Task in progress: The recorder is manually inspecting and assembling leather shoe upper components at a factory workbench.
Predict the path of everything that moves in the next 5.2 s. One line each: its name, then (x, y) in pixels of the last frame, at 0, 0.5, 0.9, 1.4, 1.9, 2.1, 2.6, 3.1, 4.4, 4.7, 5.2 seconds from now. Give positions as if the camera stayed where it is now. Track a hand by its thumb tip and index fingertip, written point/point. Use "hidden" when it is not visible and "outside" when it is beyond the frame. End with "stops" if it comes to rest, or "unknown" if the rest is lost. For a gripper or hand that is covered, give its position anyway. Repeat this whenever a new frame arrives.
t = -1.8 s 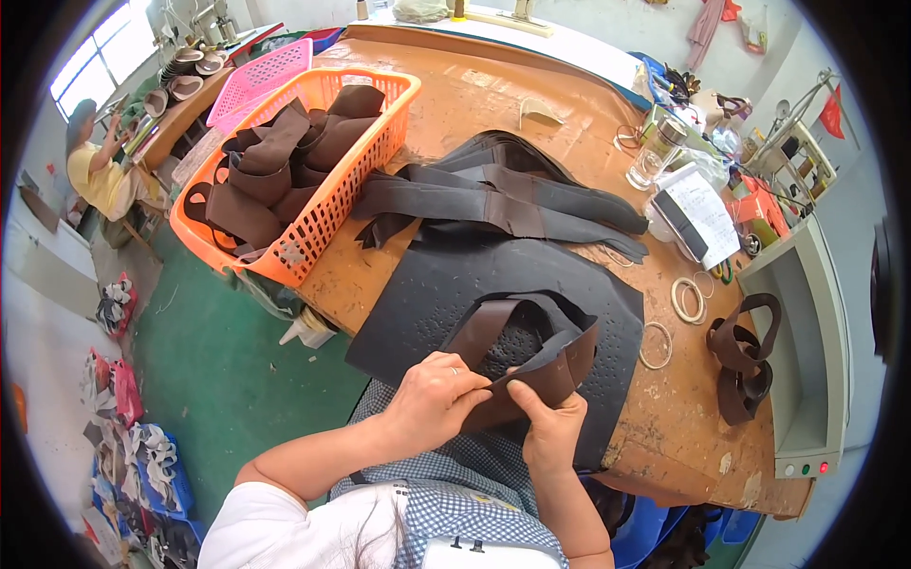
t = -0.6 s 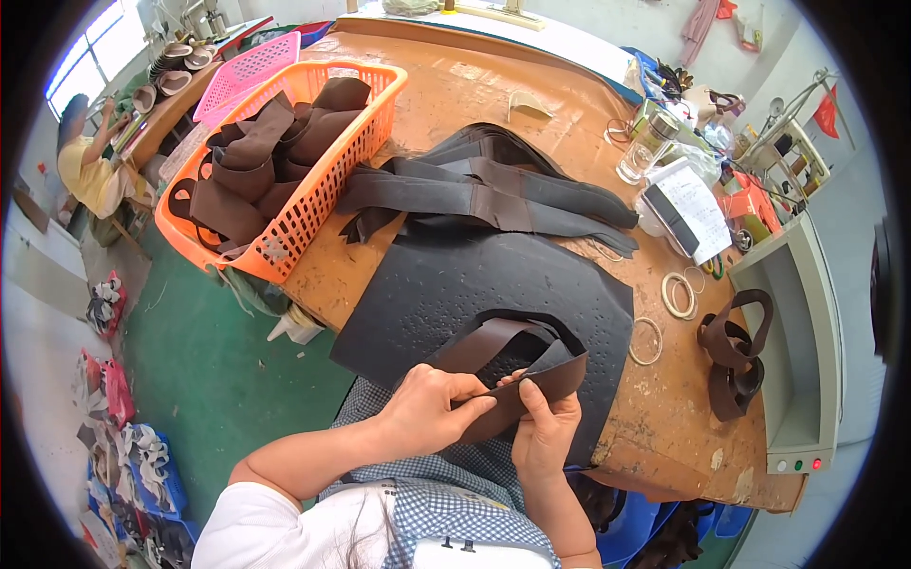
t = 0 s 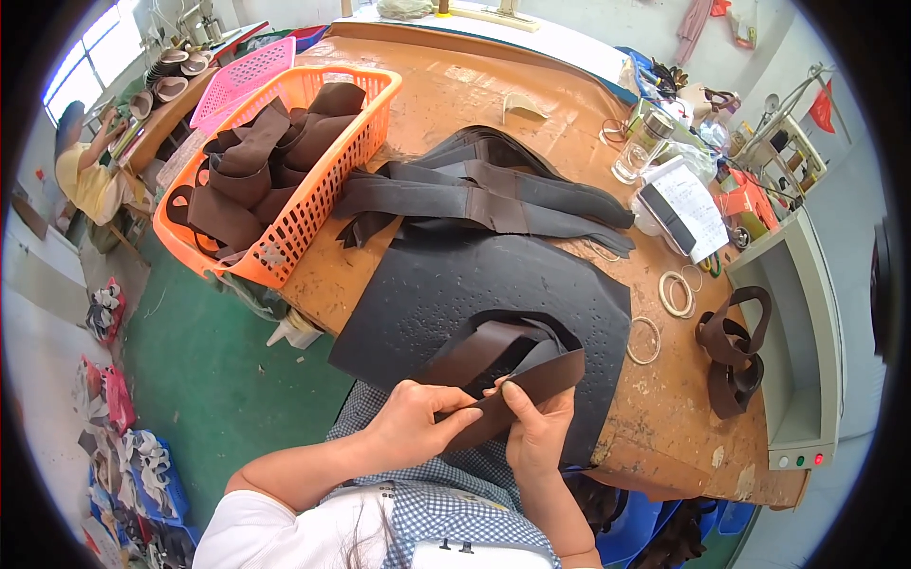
brown leather shoe upper with dark lining: (510, 384) (500, 384) (500, 390) (498, 391) (493, 400) (496, 396) (496, 401) (527, 359) (518, 337) (505, 325) (501, 327)
left hand: (475, 414)/(472, 406) (488, 410)/(484, 396) (485, 402)/(478, 396) (483, 395)/(482, 389) (483, 398)/(482, 392) (481, 400)/(478, 392) (489, 399)/(488, 391) (481, 411)/(477, 397) (462, 356)/(479, 338) (449, 321)/(462, 298) (460, 309)/(481, 297)
right hand: (512, 384)/(527, 366) (516, 389)/(525, 372) (527, 379)/(534, 361) (515, 382)/(525, 364) (506, 389)/(514, 370) (538, 377)/(545, 373) (520, 383)/(528, 381) (616, 254)/(623, 247) (488, 412)/(501, 400) (488, 408)/(499, 398) (487, 416)/(497, 403)

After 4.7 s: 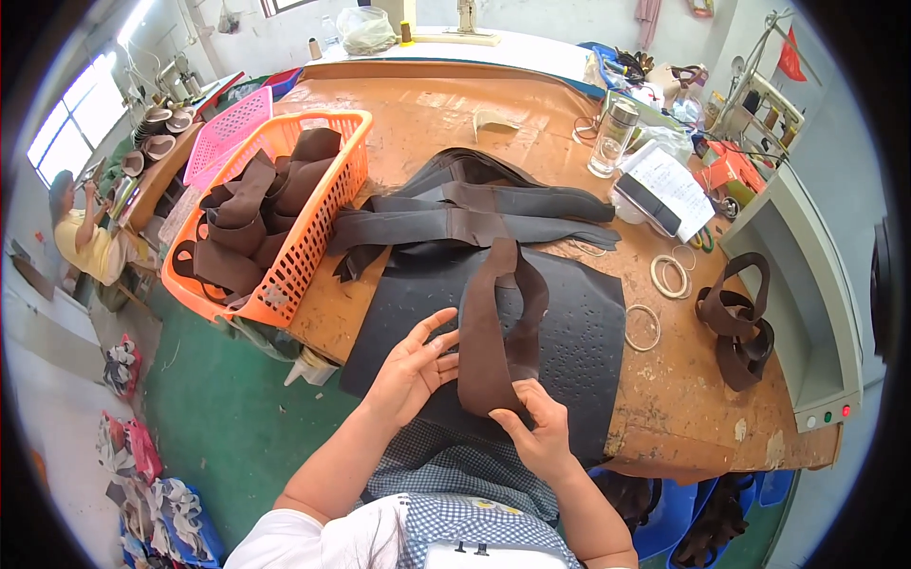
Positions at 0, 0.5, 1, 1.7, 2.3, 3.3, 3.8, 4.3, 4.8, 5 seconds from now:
brown leather shoe upper with dark lining: (495, 333) (491, 336) (470, 341) (443, 347) (447, 345) (451, 350) (463, 346) (465, 351) stops
left hand: (441, 337)/(452, 314) (450, 324)/(470, 310) (454, 351)/(487, 360) (453, 384)/(471, 372) (422, 382)/(439, 369) (453, 398)/(453, 382) (464, 393)/(466, 376) (458, 386)/(462, 368) (461, 387)/(461, 373) (468, 396)/(468, 383)
right hand: (490, 413)/(500, 403) (489, 421)/(498, 407) (475, 424)/(487, 409) (467, 420)/(493, 380) (464, 431)/(476, 410) (467, 430)/(481, 427) (492, 412)/(500, 415) (483, 411)/(492, 412) (485, 413)/(491, 411) (482, 403)/(487, 399)

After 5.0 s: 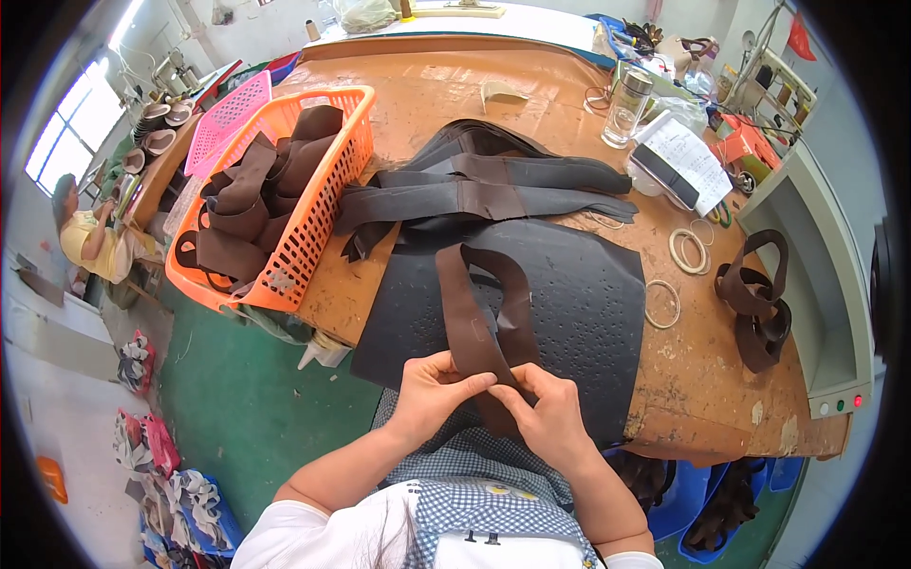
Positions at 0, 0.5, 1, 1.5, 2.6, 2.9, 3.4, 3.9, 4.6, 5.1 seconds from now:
brown leather shoe upper with dark lining: (483, 337) (484, 342) (482, 353) (481, 358) (484, 360) (483, 365) (483, 371) (482, 371) (479, 363) (475, 365)
left hand: (486, 377)/(485, 363) (472, 364)/(473, 352) (479, 372)/(479, 364) (464, 356)/(463, 352) (475, 364)/(478, 349) (479, 376)/(484, 354) (477, 383)/(486, 356) (481, 379)/(485, 362) (476, 364)/(478, 351) (476, 366)/(475, 351)
right hand: (501, 384)/(506, 381) (500, 389)/(506, 394) (498, 380)/(495, 374) (493, 391)/(491, 384) (490, 378)/(494, 382) (508, 350)/(496, 357) (499, 353)/(493, 363) (495, 352)/(491, 364) (480, 388)/(488, 380) (483, 382)/(492, 384)

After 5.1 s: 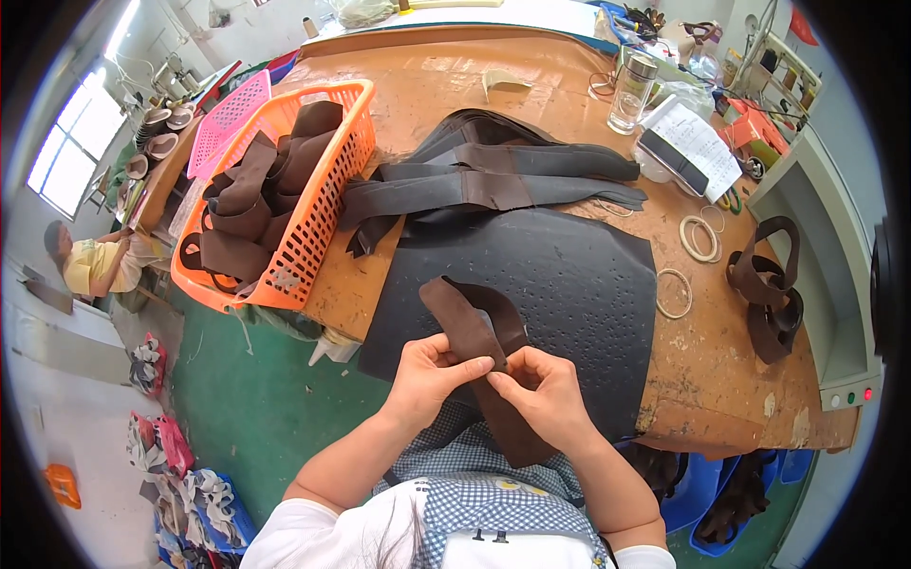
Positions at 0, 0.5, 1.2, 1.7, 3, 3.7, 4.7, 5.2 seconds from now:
brown leather shoe upper with dark lining: (484, 360) (486, 363) (485, 371) (487, 380) (486, 291) (500, 329) (507, 324) (488, 377)
left hand: (484, 361)/(484, 345) (485, 369)/(485, 355) (465, 346)/(467, 331) (458, 343)/(461, 329) (571, 324)/(597, 280) (499, 421)/(517, 395) (484, 348)/(485, 346) (487, 384)/(488, 362)
right hand: (492, 377)/(501, 378) (495, 372)/(499, 375) (491, 377)/(494, 380) (486, 376)/(489, 379) (630, 380)/(626, 366) (553, 410)/(551, 388) (534, 412)/(535, 398) (541, 399)/(533, 385)

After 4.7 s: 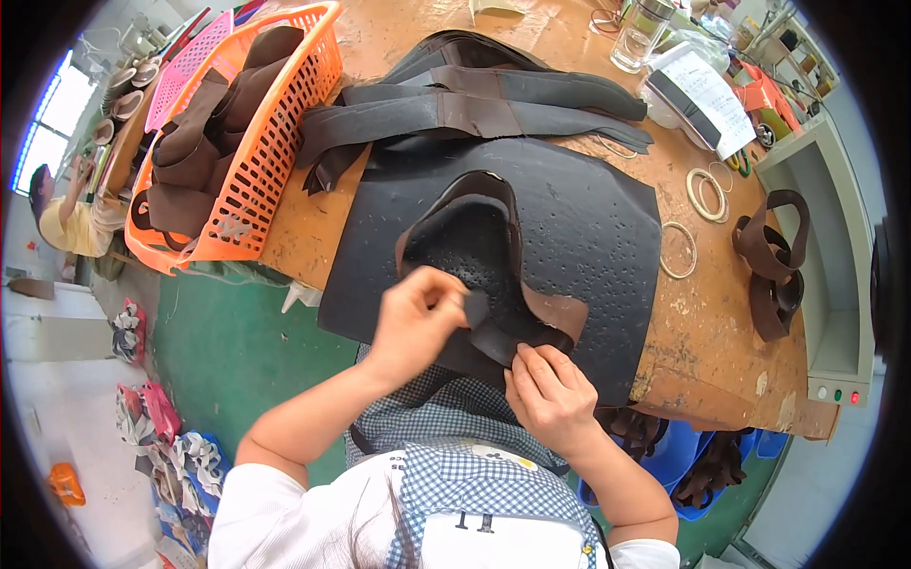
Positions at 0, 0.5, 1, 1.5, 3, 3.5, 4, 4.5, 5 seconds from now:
brown leather shoe upper with dark lining: (487, 270) (464, 334) (447, 343) (459, 329) (448, 365) (428, 314) (433, 315) (427, 304) (440, 338)
left hand: (459, 298)/(461, 296) (462, 342)/(464, 316) (479, 371)/(485, 340) (433, 324)/(429, 307) (448, 360)/(444, 341) (375, 252)/(440, 303) (435, 334)/(439, 313) (439, 343)/(444, 324) (423, 364)/(443, 341)
right hand: (517, 373)/(518, 358) (524, 359)/(516, 344) (509, 360)/(497, 332) (518, 332)/(520, 313) (484, 365)/(477, 344) (481, 342)/(476, 331) (469, 355)/(468, 346) (465, 357)/(465, 353) (480, 351)/(471, 327)

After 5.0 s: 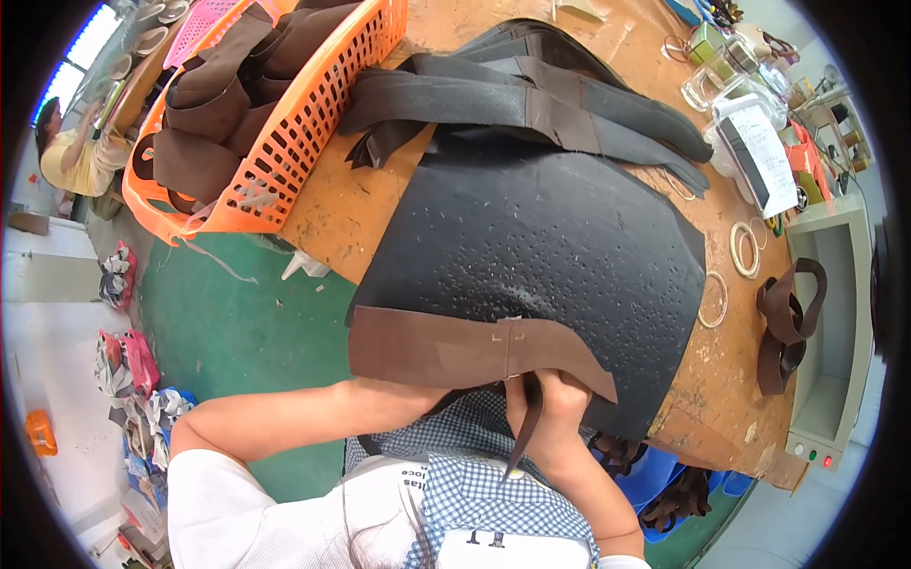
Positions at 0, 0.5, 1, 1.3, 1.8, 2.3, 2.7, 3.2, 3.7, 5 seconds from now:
brown leather shoe upper with dark lining: (478, 353) (477, 372) (479, 391) (479, 389) (477, 394) (477, 395) (480, 395) (479, 393) (480, 399) (493, 395)
left hand: (454, 376)/(479, 355) (448, 464)/(476, 445) (459, 404)/(474, 387) (462, 398)/(489, 358) (457, 407)/(480, 366) (456, 408)/(483, 364) (461, 406)/(489, 359) (460, 405)/(486, 361) (470, 399)/(507, 358) (463, 401)/(478, 373)
right hand: (517, 372)/(516, 349) (513, 402)/(508, 363) (513, 364)/(517, 362) (512, 367)/(520, 366) (518, 369)/(529, 381) (519, 366)/(528, 375) (521, 371)/(533, 375) (523, 367)/(533, 374) (524, 383)/(540, 375) (536, 370)/(556, 364)

